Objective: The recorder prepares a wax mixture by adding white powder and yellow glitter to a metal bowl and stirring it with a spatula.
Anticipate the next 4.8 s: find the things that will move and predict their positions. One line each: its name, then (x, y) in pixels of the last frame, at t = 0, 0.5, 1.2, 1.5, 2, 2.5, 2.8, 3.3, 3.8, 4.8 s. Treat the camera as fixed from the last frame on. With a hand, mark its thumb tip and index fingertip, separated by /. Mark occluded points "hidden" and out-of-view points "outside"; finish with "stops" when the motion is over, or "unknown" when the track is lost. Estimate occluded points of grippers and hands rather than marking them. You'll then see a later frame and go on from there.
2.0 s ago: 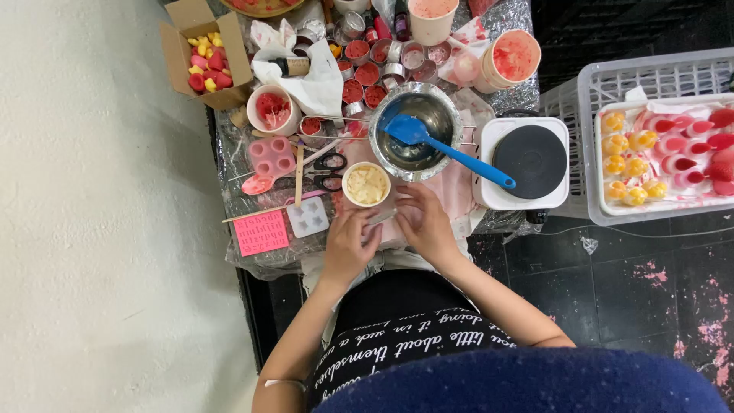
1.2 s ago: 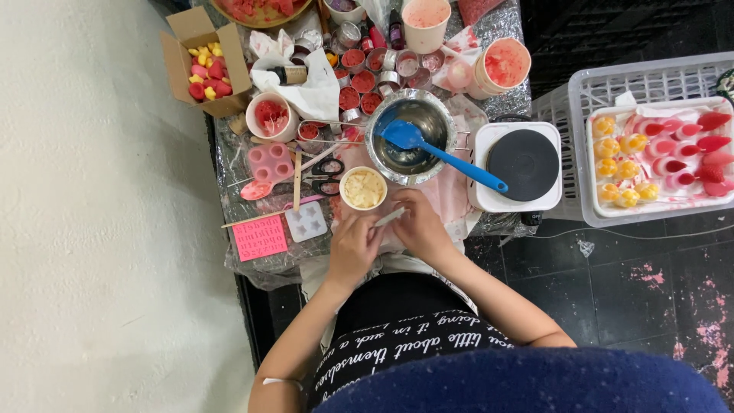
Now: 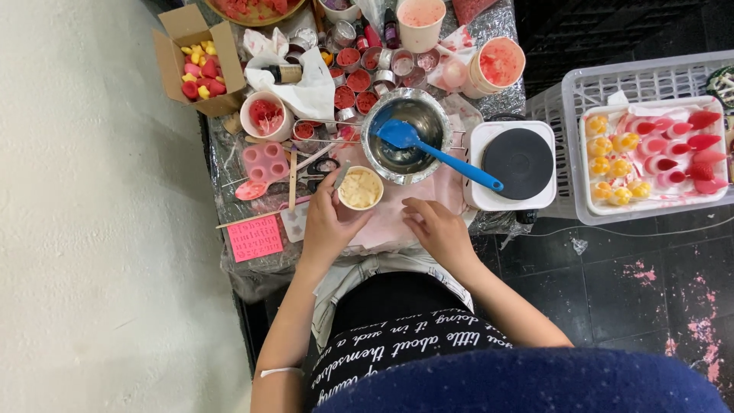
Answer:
paper cup of pale yellow wax: (359, 189) (357, 193) (356, 195) (354, 193) (354, 194) (360, 195) (358, 196) (356, 196) (356, 196) (430, 181)
small flat metal scraper: (341, 177) (335, 183) (330, 198) (327, 196) (328, 195) (335, 195) (331, 195) (330, 194) (329, 195) (411, 191)
left hand: (373, 213)/(340, 178) (368, 213)/(334, 181) (368, 217)/(333, 180) (368, 211)/(331, 205) (368, 211)/(330, 209) (373, 213)/(339, 187) (370, 214)/(337, 182) (370, 212)/(333, 208) (370, 214)/(335, 201) (429, 209)/(408, 178)
right hand: (405, 221)/(406, 204) (407, 217)/(405, 207) (401, 200)/(401, 188) (394, 208)/(388, 196) (388, 213)/(384, 196) (383, 200)/(368, 185) (383, 191)/(379, 175) (415, 212)/(413, 196) (394, 213)/(398, 207) (427, 215)/(440, 147)

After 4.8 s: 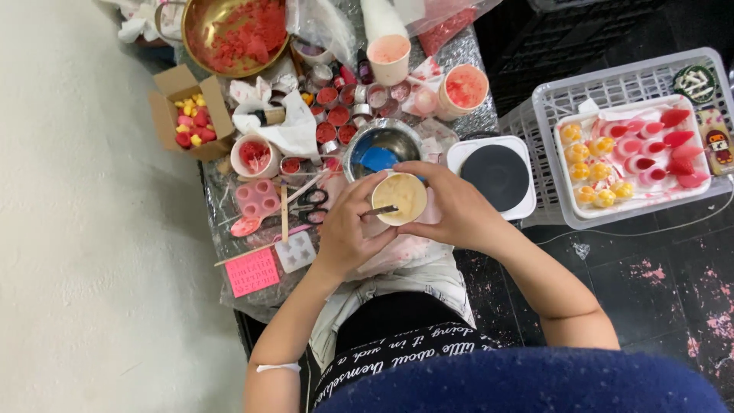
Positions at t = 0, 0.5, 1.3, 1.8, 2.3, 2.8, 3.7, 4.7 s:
paper cup of pale yellow wax: (399, 200) (479, 77) (468, 65) (463, 57) stops
small flat metal scraper: (382, 211) (406, 108) (390, 114) (341, 141) (336, 176) (332, 215) hidden hidden
steel melting bowl with wire handle: (383, 153) (383, 153) (383, 153) (383, 153) (384, 168) (374, 206) (375, 207) (374, 213)
blue silicone spatula: (382, 159) (382, 159) (382, 159) (426, 148) (417, 168) (398, 185) stops
left hand: (403, 225)/(376, 200) (389, 131)/(394, 115) (372, 128)/(371, 124) (333, 164)/(325, 159) (343, 204)/(327, 178) (345, 249)/(324, 223) (348, 236)/(353, 219) (257, 257)/(252, 251)
right hand: (400, 232)/(401, 167) (469, 108)/(498, 35) (478, 52)/(489, 31) (454, 203)/(449, 167) (444, 168)/(445, 158) (414, 167)/(428, 133) (367, 227)/(368, 218) (389, 224)/(399, 218)

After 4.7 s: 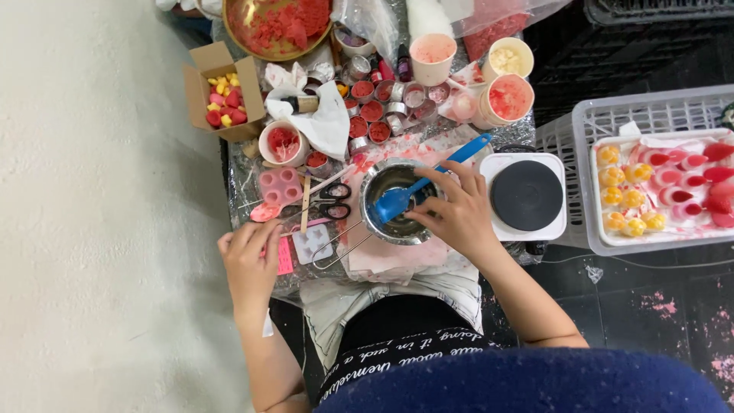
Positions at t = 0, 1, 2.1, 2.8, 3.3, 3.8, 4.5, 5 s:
small translucent pink cup: (462, 107) (462, 107) (462, 107) (462, 107) (462, 107) (462, 107) (462, 107) (440, 132)
left hand: (279, 229)/(276, 223) (302, 199)/(294, 188) (328, 149)/(325, 144) (322, 144)/(323, 135) (320, 149)/(314, 148) (364, 210)/(362, 186) (367, 233)/(349, 196) (371, 243)/(338, 187)
right hand: (412, 217)/(423, 212) (343, 150)/(342, 144) (341, 150)/(342, 141) (338, 150)/(336, 138) (348, 160)/(346, 135) (472, 153)/(540, 117) (466, 149)/(505, 116) (456, 110)/(455, 97)

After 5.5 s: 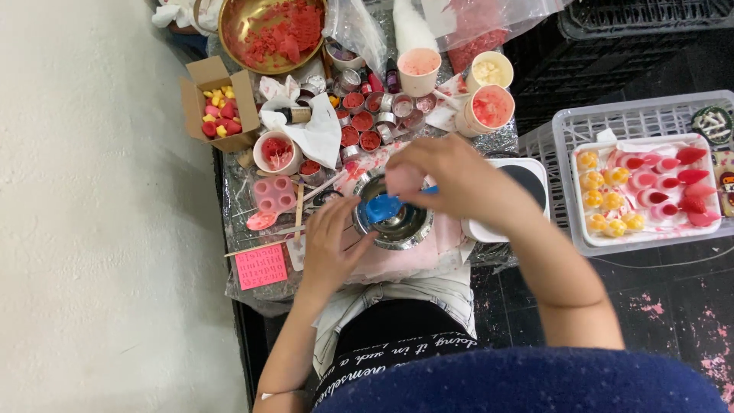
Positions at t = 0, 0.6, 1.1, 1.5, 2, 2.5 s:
small translucent pink cup: (404, 179) (389, 212) (395, 217) (395, 207) (393, 211) (382, 207)
left hand: (376, 235)/(355, 198) (382, 225)/(376, 201) (389, 222)/(388, 212) (387, 223)/(382, 201) (379, 216)/(378, 206) (369, 206)/(366, 201)
right hand: (408, 199)/(394, 167) (388, 232)/(388, 196) (390, 229)/(387, 199) (397, 216)/(400, 189) (393, 222)/(394, 191) (408, 208)/(407, 185)

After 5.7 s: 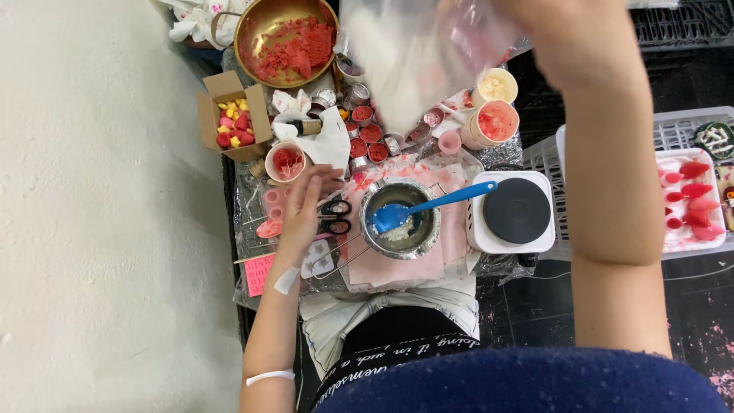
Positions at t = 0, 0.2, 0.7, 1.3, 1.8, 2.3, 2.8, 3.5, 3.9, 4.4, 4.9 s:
clear zip bag of white powder: hidden (372, 137) (279, 189) (269, 280) (274, 267) (271, 267) (278, 260) stops
left hand: (322, 180)/(332, 168) (333, 201)/(352, 187) (226, 243)/(205, 228) (261, 281)/(236, 276) (315, 279)/(312, 283) (313, 283)/(309, 289) (310, 274)/(316, 274) (323, 283)/(314, 272) (324, 273)/(315, 284) (312, 272)/(314, 281) (329, 277)/(319, 272)

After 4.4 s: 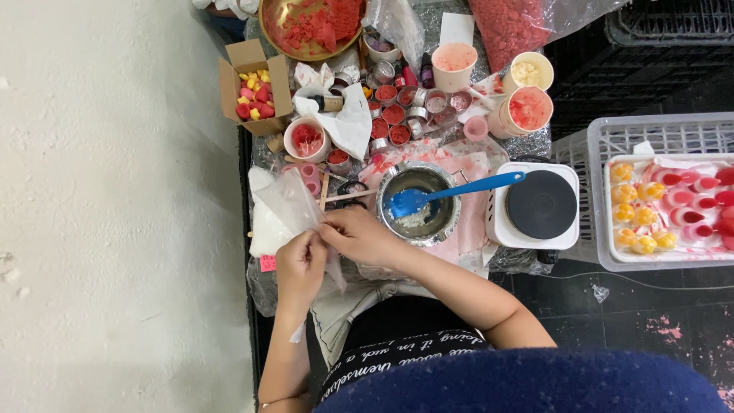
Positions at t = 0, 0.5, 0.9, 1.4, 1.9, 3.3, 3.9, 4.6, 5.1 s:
clear zip bag of white powder: (288, 216) (290, 216) (293, 216) (296, 215) (301, 211) (300, 200) (281, 201) (273, 203) (275, 198)
wax-stained pink plastic spoon: (328, 200) (328, 200) (328, 200) (328, 200) (328, 200) (328, 200) (328, 200) (328, 200) (308, 196)
left hand: (319, 238)/(320, 247) (336, 243)/(326, 237) (339, 247)/(333, 241) (327, 248)/(324, 250) (314, 252)/(284, 237) (343, 245)/(329, 223) (302, 243)/(284, 222) (299, 240)/(281, 221) (308, 229)/(301, 211)
right hand: (323, 230)/(330, 237) (329, 233)/(345, 239) (337, 240)/(350, 243) (336, 235)/(341, 239) (354, 200)/(361, 204) (374, 156)/(375, 158) (357, 180)/(358, 180) (353, 188)/(346, 184) (354, 180)/(353, 171)

